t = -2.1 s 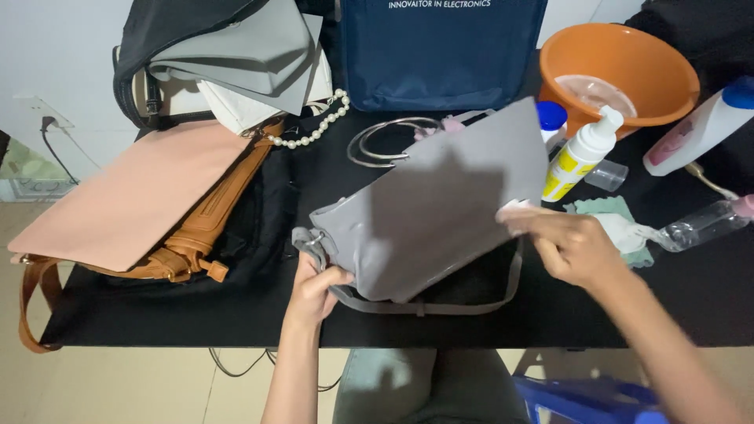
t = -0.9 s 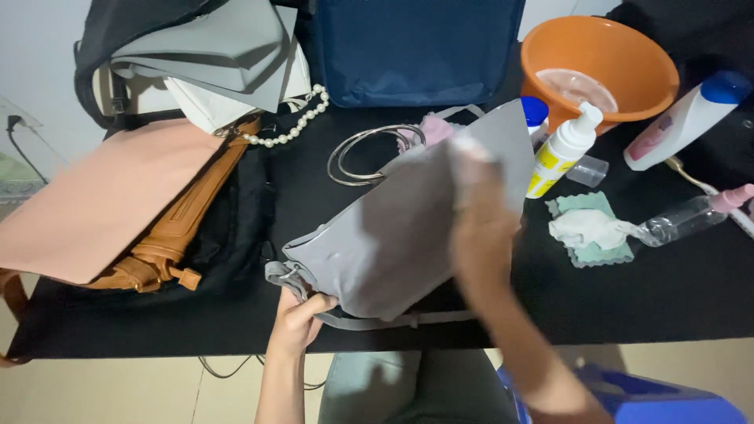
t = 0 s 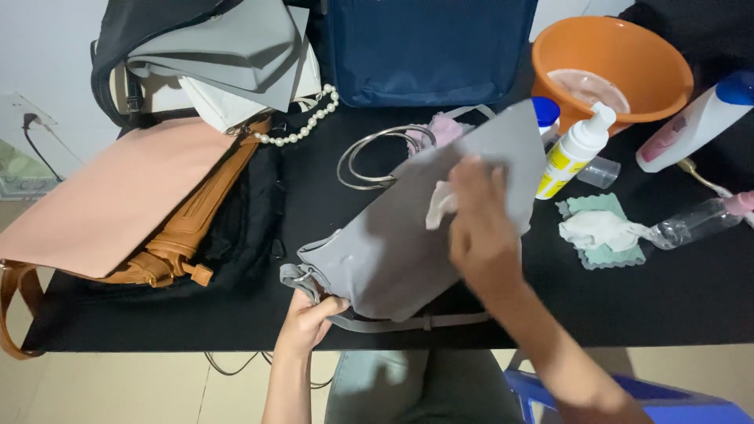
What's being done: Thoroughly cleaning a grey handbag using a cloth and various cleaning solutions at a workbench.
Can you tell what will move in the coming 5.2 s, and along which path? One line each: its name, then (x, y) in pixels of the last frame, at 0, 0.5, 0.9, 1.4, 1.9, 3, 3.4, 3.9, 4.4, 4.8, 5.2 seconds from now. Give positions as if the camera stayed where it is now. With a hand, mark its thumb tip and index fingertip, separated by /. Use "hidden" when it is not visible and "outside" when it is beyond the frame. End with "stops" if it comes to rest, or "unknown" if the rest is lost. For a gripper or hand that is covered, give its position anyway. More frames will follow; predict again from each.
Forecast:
grey handbag with metal ring handles: (422, 219) (428, 212) (433, 215) (432, 215) (436, 217) (428, 220) (427, 219) (426, 214) (432, 218) (436, 225) (447, 227)
small white cleaning wipe: (442, 204) (439, 208) (436, 240) (401, 238) (412, 240) (435, 173) (448, 161) (461, 197) (486, 228) (516, 212) (442, 274)
left hand: (346, 300)/(342, 256) (374, 285)/(346, 226) (363, 283)/(341, 227) (360, 281)/(342, 228) (361, 281)/(346, 228) (362, 284)/(349, 228) (365, 285)/(351, 227) (369, 280)/(352, 228) (371, 282)/(356, 234) (374, 290)/(367, 255) (379, 293)/(385, 254)
right hand: (459, 212)/(450, 177) (442, 230)/(441, 221) (449, 249)/(440, 245) (397, 267)/(382, 253) (372, 302)/(387, 248) (453, 205)/(436, 178) (470, 194)/(453, 164) (470, 232)/(460, 196) (452, 262)/(468, 236) (471, 237)/(499, 216) (403, 311)/(429, 283)

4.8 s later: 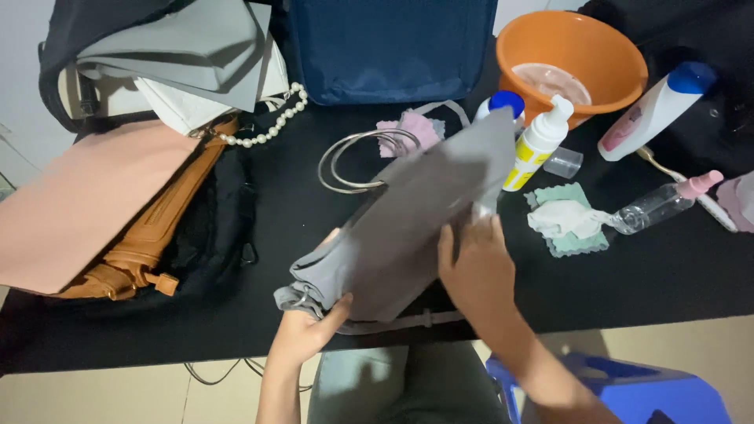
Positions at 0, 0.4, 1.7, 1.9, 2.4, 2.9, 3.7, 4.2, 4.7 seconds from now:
grey handbag with metal ring handles: (406, 224) (416, 225) (390, 201) (388, 208) stops
small white cleaning wipe: (484, 207) (415, 272) (325, 240) (330, 304) (313, 226) (334, 270) (402, 150) (297, 241) (375, 193)
left hand: (348, 291)/(339, 257) (351, 295)/(356, 255) (301, 274)/(310, 232) (294, 272)/(299, 215) (297, 282)/(299, 244) (312, 274)/(286, 213) (330, 276)/(305, 217) (327, 265)/(320, 231) (326, 266)/(323, 235)
right hand: (442, 234)/(469, 211) (377, 312)/(403, 281) (305, 328)/(309, 239) (314, 372)/(314, 298) (316, 307)/(307, 240) (334, 335)/(333, 269) (390, 208)/(402, 162) (308, 294)/(304, 242) (363, 216)/(381, 182)

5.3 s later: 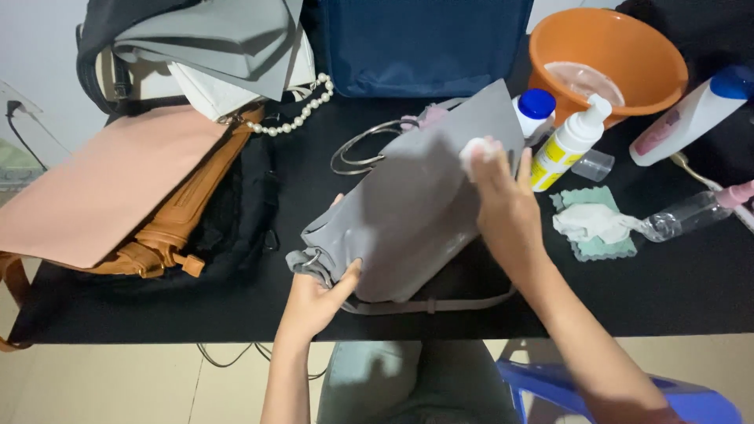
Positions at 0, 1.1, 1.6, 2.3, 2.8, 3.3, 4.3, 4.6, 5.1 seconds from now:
grey handbag with metal ring handles: (416, 200) (421, 205) (430, 211) (431, 213) (427, 211) (424, 200) (423, 205) (421, 206) (429, 205)
small white cleaning wipe: (478, 155) (400, 272) (489, 212) (452, 246) (473, 222) (395, 212) (364, 237) (493, 132) (487, 96)
left hand: (359, 259)/(351, 227) (362, 271)/(362, 254) (367, 274)/(363, 278) (370, 274)/(370, 269) (370, 276)/(370, 271) (348, 271)/(342, 219) (364, 272)/(338, 215) (362, 261)/(348, 210) (363, 258)/(360, 212)
right hand: (481, 191)/(461, 165) (410, 274)/(404, 277) (514, 216)/(488, 222) (476, 253)/(447, 255) (490, 225)/(469, 226) (405, 213)/(406, 221) (377, 243)/(369, 238) (484, 133)/(491, 138) (494, 104)/(493, 112)

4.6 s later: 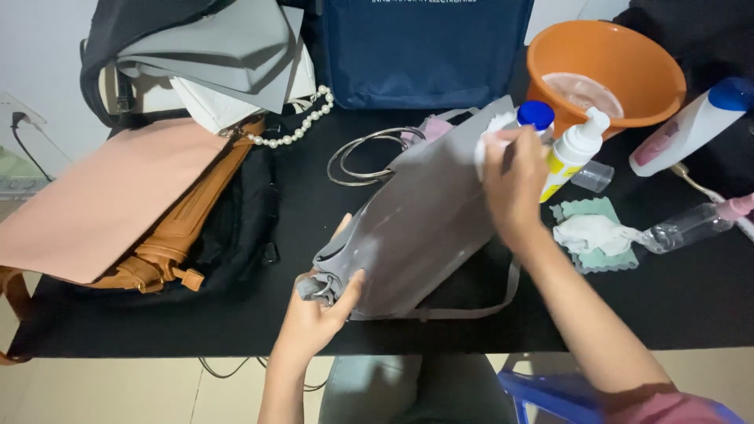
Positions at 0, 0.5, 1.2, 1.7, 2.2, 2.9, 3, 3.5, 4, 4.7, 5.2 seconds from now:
small white cleaning wipe: (492, 141) (486, 106) (461, 217) (509, 174) (506, 153) (370, 228) (355, 254) (353, 242) (355, 283) (445, 182) (459, 180)
left hand: (362, 272)/(347, 220) (363, 268)/(360, 222) (362, 264)/(353, 218) (363, 270)/(358, 226) (362, 267)/(361, 233) (355, 268)/(355, 246) (352, 270)/(354, 254) (360, 272)/(355, 240) (332, 292)/(353, 248) (376, 286)/(367, 287) (367, 285)/(367, 291)
right hand: (483, 142)/(491, 147) (493, 113)/(492, 121) (470, 217)/(476, 228) (505, 186)/(503, 193) (510, 157)/(512, 164) (402, 218)/(398, 216) (376, 255)/(367, 248) (372, 233)/(371, 240) (365, 282)/(368, 286) (455, 198)/(451, 191) (482, 175)/(480, 171)

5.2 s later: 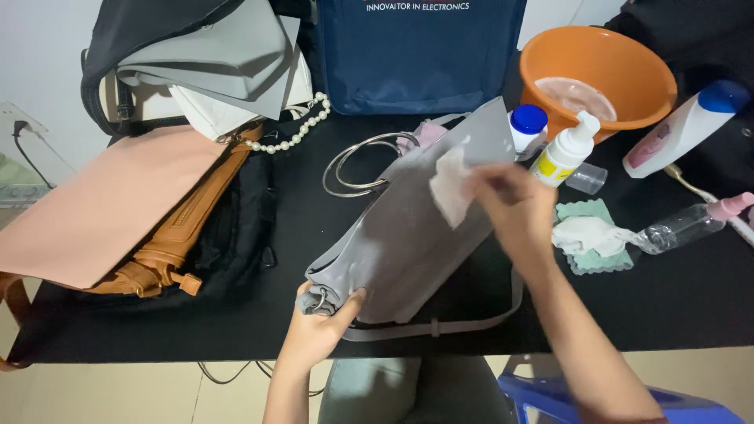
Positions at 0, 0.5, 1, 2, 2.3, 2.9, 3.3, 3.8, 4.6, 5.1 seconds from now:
small white cleaning wipe: (451, 185) (441, 172) (454, 158) (460, 179) (464, 178) (502, 117) (434, 176) (398, 211) (462, 141) (439, 155)
left hand: (363, 290)/(363, 296) (363, 288)/(364, 288) (362, 288)/(357, 288) (359, 289)/(358, 284) (359, 293)/(356, 292) (361, 294)/(351, 280) (361, 289)/(360, 288) (356, 281)/(359, 269) (353, 279)/(350, 247) (356, 275)/(353, 243)
right hand: (474, 180)/(471, 176) (431, 210)/(437, 167) (443, 212)/(450, 168) (465, 245)/(459, 213) (453, 247)/(456, 196) (483, 182)/(495, 135) (425, 253)/(426, 192) (391, 291)/(380, 229) (449, 197)/(447, 156) (437, 218)/(427, 169)

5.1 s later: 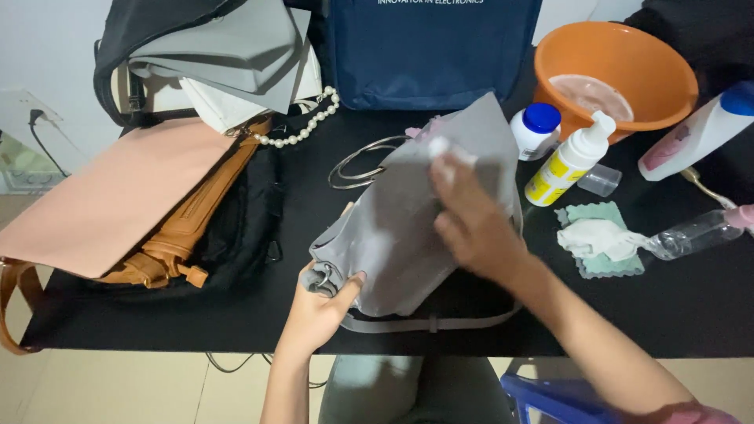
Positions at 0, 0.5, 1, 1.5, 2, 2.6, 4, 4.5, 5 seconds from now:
small white cleaning wipe: (448, 153) (490, 193) (501, 191) (488, 226) (511, 194) (443, 260) (436, 257) (505, 190) (508, 193)
left hand: (360, 272)/(359, 239) (364, 269)/(354, 219) (366, 277)/(368, 267) (365, 277)/(361, 256) (365, 282)/(364, 269) (365, 281)/(368, 271) (369, 286)/(365, 297) (373, 287)/(369, 296) (368, 287)/(368, 282)
right hand: (444, 217)/(435, 167) (457, 235)/(476, 194) (449, 216)/(495, 187) (422, 253)/(474, 223) (449, 221)/(502, 195) (383, 314)/(429, 260) (382, 312)/(429, 260) (455, 205)/(490, 187) (503, 199)/(514, 172)

